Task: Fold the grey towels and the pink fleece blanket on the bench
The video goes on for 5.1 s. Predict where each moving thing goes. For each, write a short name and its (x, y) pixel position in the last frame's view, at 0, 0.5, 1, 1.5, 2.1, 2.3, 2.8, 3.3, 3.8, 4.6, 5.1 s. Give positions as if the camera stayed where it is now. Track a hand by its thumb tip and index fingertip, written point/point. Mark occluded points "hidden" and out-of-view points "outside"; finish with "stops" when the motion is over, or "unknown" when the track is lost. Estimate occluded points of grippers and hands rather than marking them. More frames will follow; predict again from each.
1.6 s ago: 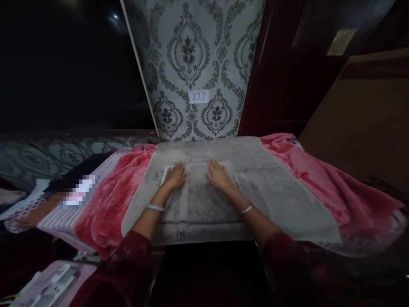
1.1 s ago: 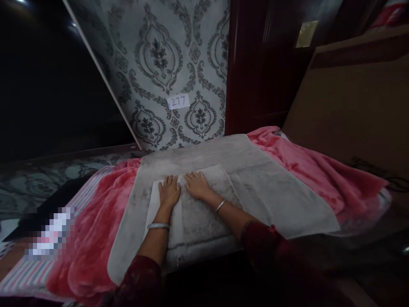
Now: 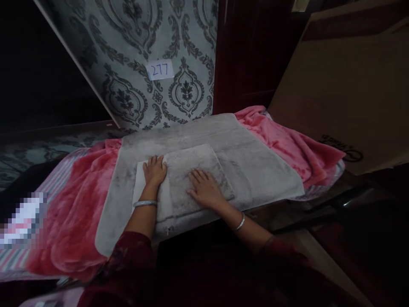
small folded grey towel with white band: (181, 179) (181, 179) (180, 183) (181, 183) (177, 176) (176, 167) (180, 176) stops
left hand: (163, 164)/(162, 157) (161, 164)/(157, 158) (139, 180)/(137, 177) (144, 185)/(144, 183) (139, 175)/(137, 172) (141, 171)/(139, 170) (145, 192)/(144, 190) (144, 195)/(142, 186) (136, 177)/(132, 168) (161, 166)/(158, 157) (161, 176)/(159, 167)
right hand: (186, 192)/(188, 176) (219, 185)/(220, 171) (216, 170)/(216, 159) (212, 165)/(208, 164) (210, 157)/(208, 153) (209, 154)/(208, 148) (216, 170)/(214, 164) (216, 173)/(214, 168) (208, 163)/(209, 151) (191, 165)/(195, 153) (192, 174)/(193, 160)

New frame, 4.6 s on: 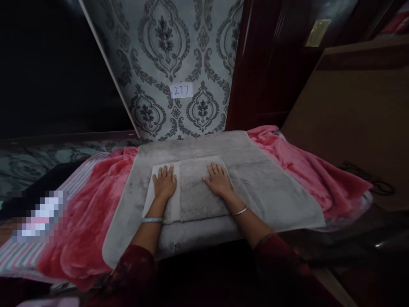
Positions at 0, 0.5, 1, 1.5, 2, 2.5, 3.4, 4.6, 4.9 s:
left hand: (174, 176)/(172, 167) (173, 186)/(172, 176) (172, 196)/(170, 185) (171, 196)/(170, 185) (170, 175)/(170, 167) (175, 173)/(174, 165) (177, 190)/(176, 180) (156, 196)/(155, 190) (156, 194)/(154, 190)
right hand: (203, 177)/(207, 166) (204, 188)/(206, 174) (208, 201)/(210, 186) (216, 188)/(216, 178) (181, 170)/(181, 163) (211, 162)/(214, 158) (203, 201)/(204, 186) (227, 182)/(223, 178) (226, 184)/(221, 178)

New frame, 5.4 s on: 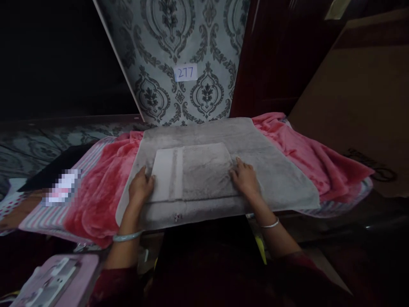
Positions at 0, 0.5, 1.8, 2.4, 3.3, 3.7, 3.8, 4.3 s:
left hand: (153, 176)/(146, 167) (179, 180)/(177, 169) (175, 173)/(175, 166) (177, 157)/(174, 150) (178, 158)/(175, 150) (177, 158)/(171, 151) (174, 158)/(167, 152) (159, 164)/(159, 165)
right hand: (230, 170)/(234, 159) (198, 189)/(200, 174) (215, 170)/(216, 161) (191, 152)/(195, 149) (200, 184)/(200, 171) (231, 180)/(234, 168) (233, 177)/(236, 166) (224, 162)/(225, 159)

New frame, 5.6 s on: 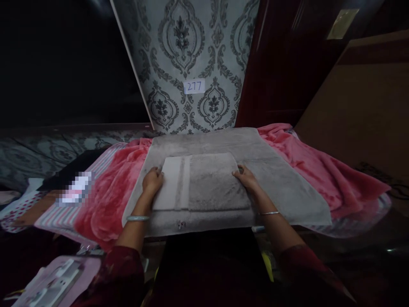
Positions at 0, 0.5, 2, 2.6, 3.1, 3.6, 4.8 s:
small folded grey towel with white band: (199, 182) (200, 182) (200, 182) (200, 182) (198, 184) (198, 183) (215, 184)
left hand: (165, 174)/(163, 169) (180, 176)/(176, 168) (191, 170)/(188, 161) (173, 207)/(164, 196) (184, 218)/(185, 216) (188, 217)/(189, 215) (192, 167)/(192, 165)
right hand: (232, 173)/(235, 165) (181, 173)/(179, 164) (201, 163)/(201, 156) (201, 162)/(202, 156) (200, 165)/(201, 162) (204, 167)/(202, 164) (236, 170)/(234, 172)

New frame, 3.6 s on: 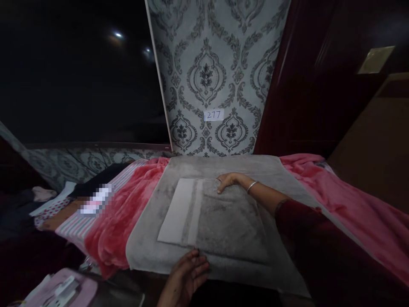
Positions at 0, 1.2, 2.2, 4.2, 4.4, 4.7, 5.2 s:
small folded grey towel with white band: (211, 215) (230, 219) (229, 211) (234, 209) (233, 207) (232, 215) hidden
left hand: (196, 258)/(197, 253) (206, 194)/(206, 192) (210, 197)/(212, 192) (215, 196)/(218, 194) (216, 190)/(219, 189) (215, 184)/(219, 180) unknown
right hand: (219, 196)/(217, 191) (256, 205)/(254, 207) (258, 206)/(255, 203) (261, 199)/(265, 200) (259, 198)/(262, 198) (277, 201)/(274, 191) unknown

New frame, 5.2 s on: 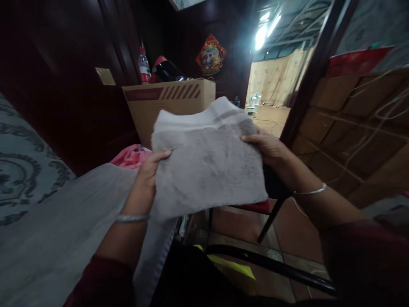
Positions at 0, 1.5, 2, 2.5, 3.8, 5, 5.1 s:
small folded grey towel with white band: (206, 160) (260, 171) (261, 170) (262, 170) (261, 168) hidden hidden
right hand: (239, 139)/(237, 129) (297, 152)/(298, 153) (301, 159)/(304, 152) (268, 161)/(272, 147) (290, 173)/(291, 151) (115, 265)/(105, 253) (117, 265)/(109, 253)

